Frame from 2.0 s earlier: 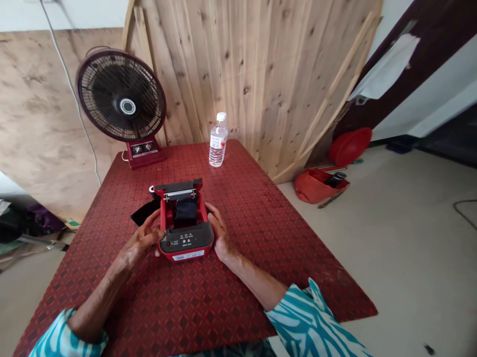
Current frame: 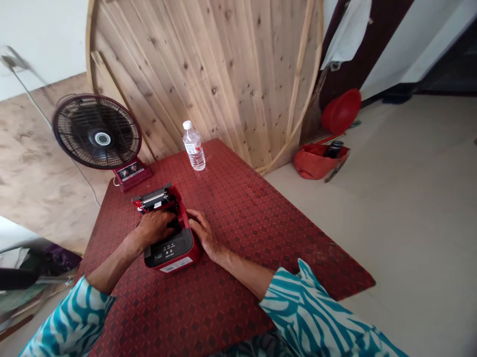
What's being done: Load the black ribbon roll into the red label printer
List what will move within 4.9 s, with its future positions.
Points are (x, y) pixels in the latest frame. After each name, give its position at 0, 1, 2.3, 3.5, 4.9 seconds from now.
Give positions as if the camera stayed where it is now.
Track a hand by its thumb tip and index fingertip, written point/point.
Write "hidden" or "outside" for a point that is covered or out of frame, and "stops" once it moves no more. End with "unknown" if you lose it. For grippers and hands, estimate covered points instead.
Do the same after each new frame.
black ribbon roll: (171, 218) (128, 220) hidden (125, 224) (125, 224)
black ribbon roll: (141, 214) (141, 214) (125, 231) (167, 233) hidden
left hand: (171, 229)/(174, 225) (130, 222)/(128, 219) (127, 228)/(127, 219) (157, 240)/(161, 231) (163, 266)/(166, 254)

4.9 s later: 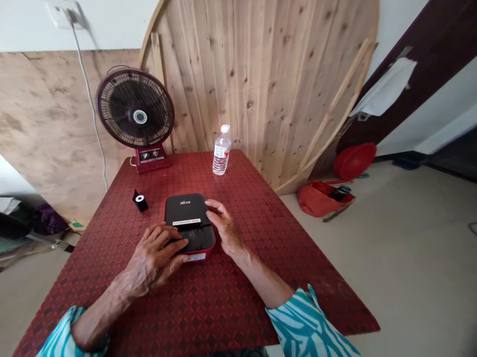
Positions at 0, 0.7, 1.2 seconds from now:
left hand: (183, 254)/(188, 243) (170, 219)/(165, 207) (160, 218)/(159, 216)

